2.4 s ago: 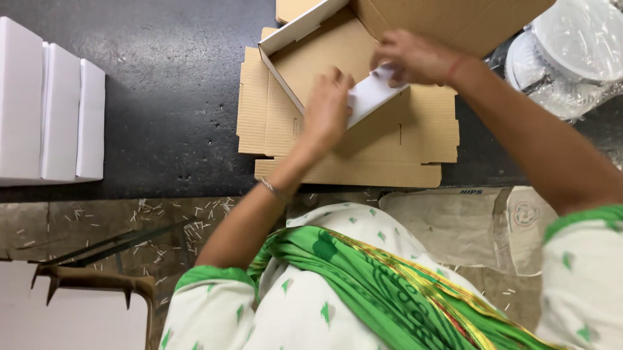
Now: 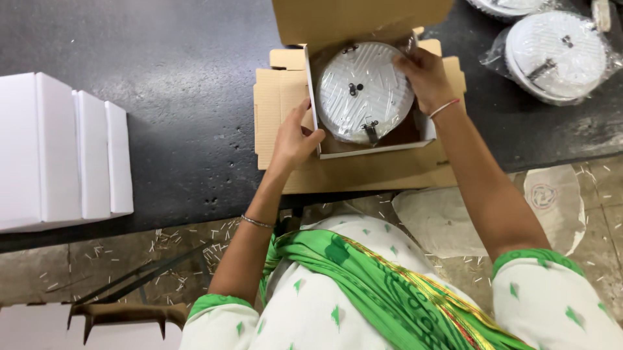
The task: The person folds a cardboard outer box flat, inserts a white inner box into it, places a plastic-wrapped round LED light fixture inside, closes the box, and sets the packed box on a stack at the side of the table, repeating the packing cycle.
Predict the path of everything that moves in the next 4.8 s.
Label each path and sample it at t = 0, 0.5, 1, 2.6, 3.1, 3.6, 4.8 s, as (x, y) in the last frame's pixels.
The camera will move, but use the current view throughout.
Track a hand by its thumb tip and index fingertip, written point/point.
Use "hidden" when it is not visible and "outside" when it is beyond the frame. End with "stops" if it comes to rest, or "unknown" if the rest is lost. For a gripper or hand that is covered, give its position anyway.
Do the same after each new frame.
white cardboard mailer box: (368, 92) (366, 91) (366, 88) hidden hidden (377, 36) (373, 38)

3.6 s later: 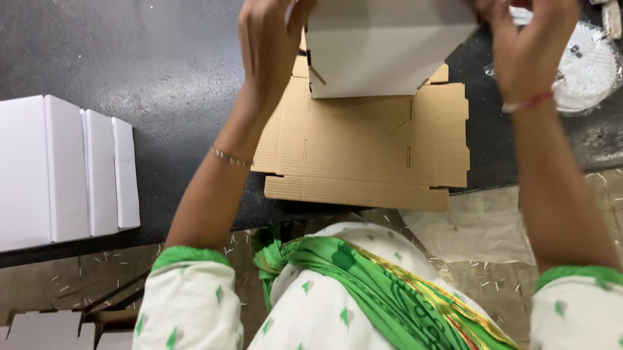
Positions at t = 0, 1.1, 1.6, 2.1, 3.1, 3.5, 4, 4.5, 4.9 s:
white cardboard mailer box: (380, 49) (375, 51) (364, 62) (352, 78) (327, 111) (49, 159) outside (46, 165) (46, 165)
left hand: (311, 0)/outside (336, 114)/(334, 113) (318, 81)/(311, 82) (457, 210)/(458, 187) (295, 186)/(286, 165) (97, 263)/(50, 267) (81, 195)/outside (133, 198)/(104, 191) (250, 145)/(232, 131)
right hand: (500, 11)/(512, 5) (475, 21)/(478, 10) (476, 27)/(481, 34) unknown

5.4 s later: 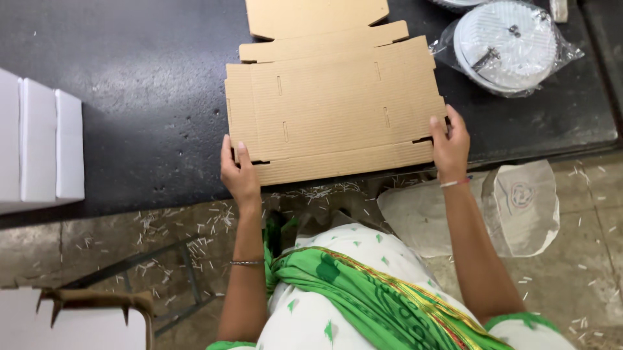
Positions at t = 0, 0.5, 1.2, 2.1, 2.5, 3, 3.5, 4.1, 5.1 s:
white cardboard mailer box: (333, 105) (328, 85) (320, 95) (323, 96) (322, 93) (322, 97) (320, 108) (338, 108) (332, 101)
left hand: (240, 143)/(224, 136) (232, 139)/(226, 125) (329, 146)/(312, 119) (293, 73)/(281, 52) (304, 49)/(297, 47) outside/(267, 21) (192, 44)/(213, 44) (293, 187)/(296, 161) (219, 41)/(233, 30)
right hand: (433, 117)/(445, 104) (450, 115)/(453, 99) (328, 143)/(344, 112) (349, 64)/(362, 42) (341, 43)/(346, 43) outside/(360, 33) (449, 27)/(410, 43) (341, 186)/(348, 177) (337, 151)/(332, 146)

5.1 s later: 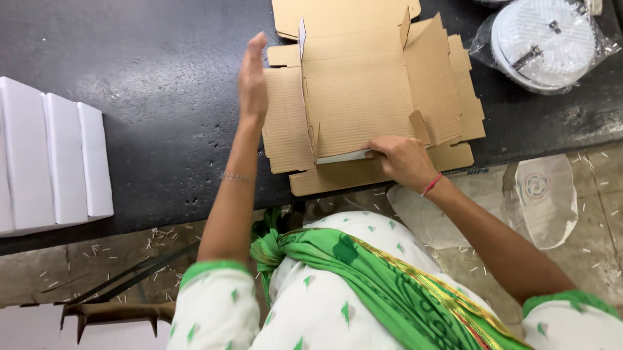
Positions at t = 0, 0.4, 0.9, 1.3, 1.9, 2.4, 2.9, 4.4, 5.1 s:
white cardboard mailer box: (358, 100) (356, 102) (364, 99) (370, 100) (382, 88) (387, 89) (351, 90) (317, 83) (316, 80)
left hand: (256, 45)/(263, 32) (278, 19)/(291, 28) (308, 53)/(285, 36) (324, 69)/(295, 51) (333, 113)/(315, 105) (359, 131)/(354, 119) (302, 99)/(315, 75) (326, 117)/(319, 101) (353, 118)/(340, 121)
right hand: (372, 153)/(366, 148) (372, 153)/(366, 147) (375, 159)/(356, 147) (363, 162)/(356, 150) (370, 146)/(364, 128) (372, 141)/(378, 136) (426, 110)/(409, 94) (366, 95)/(350, 79) (355, 118)/(362, 104)

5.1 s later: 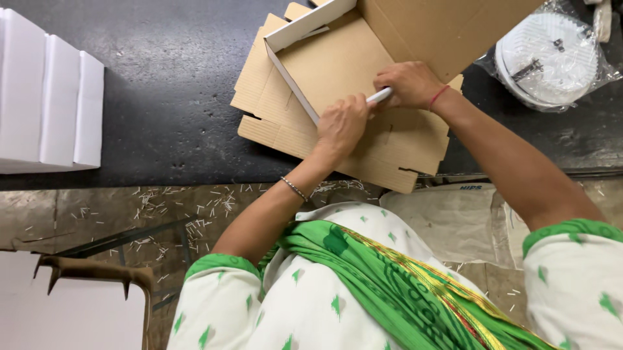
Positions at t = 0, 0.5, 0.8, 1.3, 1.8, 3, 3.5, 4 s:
white cardboard mailer box: (339, 63) (361, 96) (359, 97) (359, 98) (338, 86) (363, 79) (364, 81) (356, 98)
plastic-wrapped round LED light: (547, 56) (547, 56) (547, 56) (547, 56) (534, 64) (358, 89) (358, 89) hidden
thin cardboard scrap strip: (315, 32) (315, 32) (312, 99) hidden hidden hidden hidden hidden
left hand: (375, 108)/(360, 110) (348, 153)/(351, 127) (323, 148)/(328, 146) (344, 154)/(352, 142) (322, 142)/(335, 137) unknown
right hand: (377, 109)/(387, 94) (367, 85)/(361, 68) (317, 99)/(321, 87) (442, 163)/(429, 148) (488, 88)/(514, 68) unknown

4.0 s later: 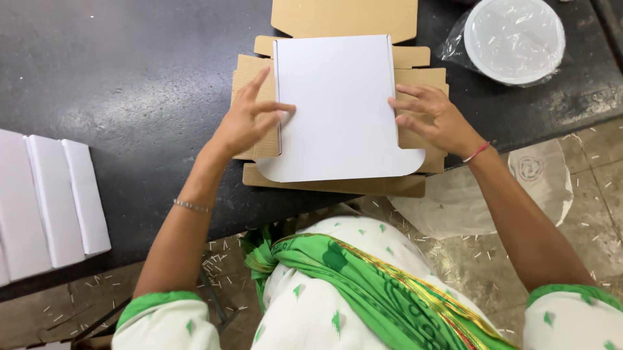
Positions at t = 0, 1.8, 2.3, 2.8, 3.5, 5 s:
white cardboard mailer box: (337, 105) (342, 27) (341, 30) (341, 33) (337, 29) (90, 155)
right hand: (400, 127)/(391, 101) outside unknown

